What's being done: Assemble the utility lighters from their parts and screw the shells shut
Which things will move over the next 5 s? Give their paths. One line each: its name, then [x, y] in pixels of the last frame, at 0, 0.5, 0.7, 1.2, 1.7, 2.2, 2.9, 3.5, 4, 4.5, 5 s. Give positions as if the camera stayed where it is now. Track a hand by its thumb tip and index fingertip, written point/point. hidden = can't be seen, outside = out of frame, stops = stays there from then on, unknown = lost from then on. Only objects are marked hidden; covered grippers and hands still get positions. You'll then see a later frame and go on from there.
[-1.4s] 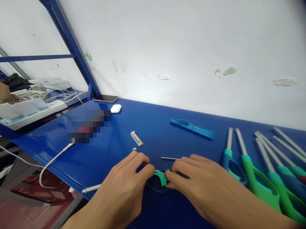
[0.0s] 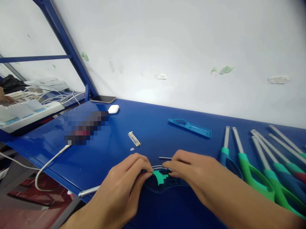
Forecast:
small screwdriver with red and purple handle: [169, 158] [169, 158] [169, 158] [171, 153] [174, 148] [181, 152] stops
left hand: [144, 168]/[153, 175] [145, 170]/[155, 177] [145, 170]/[154, 177] [146, 170]/[156, 177] [144, 167]/[154, 175] [143, 165]/[151, 172] [144, 164]/[152, 170] [142, 168]/[155, 168] [138, 168]/[157, 170] [140, 170]/[160, 169] [135, 173]/[165, 172]
right hand: [188, 175]/[166, 174] [191, 181]/[161, 170] [189, 184]/[165, 176] [177, 172]/[165, 176] [176, 174]/[162, 173] [171, 173]/[160, 171] [171, 169]/[161, 173] [178, 166]/[160, 166] [175, 166]/[159, 169] [170, 164]/[163, 171] [178, 172]/[170, 179]

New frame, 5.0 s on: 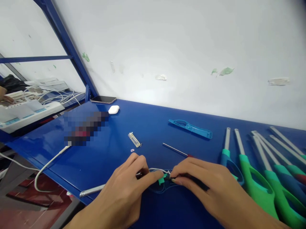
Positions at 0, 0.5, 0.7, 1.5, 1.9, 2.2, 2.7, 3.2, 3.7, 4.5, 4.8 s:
left hand: [135, 174]/[165, 173] [136, 175]/[163, 174] [137, 174]/[166, 173] [143, 174]/[161, 178] [141, 174]/[163, 176] [144, 174]/[160, 176] [141, 174]/[162, 175] [146, 183]/[168, 180] [154, 186]/[162, 187] [131, 178]/[144, 173] [127, 174]/[146, 173]
right hand: [179, 173]/[170, 180] [176, 174]/[173, 184] [176, 177]/[173, 187] [173, 179]/[174, 189] [176, 181]/[176, 195] [174, 177]/[175, 189] [179, 176]/[175, 187] [184, 184]/[173, 190] [182, 186]/[171, 188] [177, 186]/[169, 177] [179, 191]/[169, 179]

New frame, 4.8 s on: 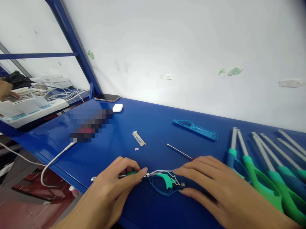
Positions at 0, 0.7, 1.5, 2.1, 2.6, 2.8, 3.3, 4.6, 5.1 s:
blue lighter body with green trigger and metal tube: [164, 182] [164, 182] [164, 182] [164, 183] [164, 184] [165, 184] [165, 183] [157, 184] [157, 184]
clear plastic fuel tank: [139, 139] [139, 139] [139, 139] [139, 139] [139, 139] [139, 139] [139, 139] [135, 135] [165, 135]
tiny white plastic lever: [137, 149] [137, 149] [137, 149] [137, 149] [137, 149] [137, 149] [137, 149] hidden [140, 130]
left hand: [133, 172]/[152, 172] [127, 177]/[149, 172] [140, 177]/[149, 178] [144, 172]/[166, 175] [143, 172]/[168, 175] [143, 173]/[167, 177] [139, 166]/[159, 165] [122, 133]/[122, 138] [141, 121]/[142, 132]
right hand: [184, 191]/[174, 179] [183, 188]/[174, 177] [185, 192]/[172, 173] [182, 193]/[168, 176] [185, 197]/[168, 180] [185, 193]/[168, 178] [186, 192]/[169, 178] [134, 142]/[137, 133] [172, 138]/[163, 132]

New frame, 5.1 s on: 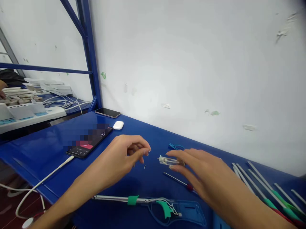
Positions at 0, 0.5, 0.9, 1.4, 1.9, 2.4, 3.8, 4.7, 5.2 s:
blue lighter body with green trigger and metal tube: [162, 210] [162, 210] [162, 210] [162, 210] [169, 208] [165, 209] [169, 210] stops
clear plastic fuel tank: [170, 161] [173, 166] [172, 169] [171, 172] [190, 154] [192, 195] [187, 191] [185, 192] [186, 194]
tiny white plastic lever: [148, 153] [160, 162] [163, 167] [162, 171] [180, 149] [183, 194] [178, 190] [177, 191] [177, 192]
left hand: [152, 147]/[149, 155] [163, 156]/[162, 157] [166, 160]/[148, 163] [170, 169]/[145, 173] [169, 187]/[173, 192] [161, 193]/[164, 206] [169, 190]/[173, 202] [169, 191]/[173, 204] [169, 191]/[173, 206]
right hand: [174, 164]/[167, 158] [179, 168]/[172, 165] [190, 171]/[168, 163] [193, 177]/[169, 162] [193, 162]/[190, 168] [206, 204]/[191, 205] [196, 197]/[190, 199] [198, 200]/[182, 197] [202, 200]/[186, 201]

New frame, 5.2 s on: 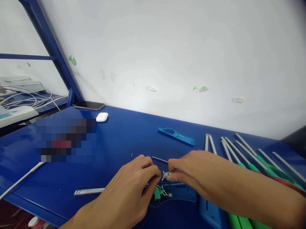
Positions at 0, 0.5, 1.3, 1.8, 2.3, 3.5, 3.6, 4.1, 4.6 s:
clear plastic fuel tank: [171, 176] [171, 177] [171, 179] [171, 177] [171, 178] [177, 188] stops
tiny white plastic lever: [164, 176] [164, 177] [163, 179] [164, 177] [164, 177] [169, 187] stops
left hand: [156, 175]/[160, 189] [156, 177]/[159, 192] [157, 179]/[162, 192] [155, 174]/[161, 186] [155, 176]/[162, 189] [141, 185]/[156, 184] [138, 185]/[155, 183] [152, 196]/[163, 187] [147, 190]/[165, 190]
right hand: [189, 178]/[174, 181] [187, 178]/[171, 181] [188, 180]/[173, 185] [194, 178]/[176, 181] [192, 179]/[182, 190] [178, 191]/[174, 192] [182, 190]/[175, 192] [187, 192]/[170, 187] [187, 194]/[171, 190]

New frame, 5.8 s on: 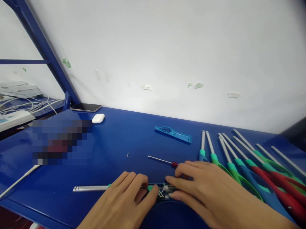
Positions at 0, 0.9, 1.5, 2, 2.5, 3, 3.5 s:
blue lighter body with green trigger and metal tube: [152, 191] [147, 194] [145, 196] [149, 196] [149, 197] [148, 197] [155, 191]
blue lighter shell cover: [173, 134] [173, 140] [163, 179] [165, 191] [164, 194] [163, 194] [171, 190]
left hand: [147, 196]/[156, 188] [116, 177]/[131, 174] [120, 179]/[131, 163] [123, 185]/[137, 179] [123, 185]/[138, 182] [118, 187]/[138, 182] [121, 174]/[139, 173]
right hand: [172, 187]/[168, 185] [185, 148]/[184, 145] [187, 175]/[174, 166] [185, 201]/[173, 178] [181, 207]/[167, 185] [174, 201]/[166, 179] [175, 205]/[168, 176]

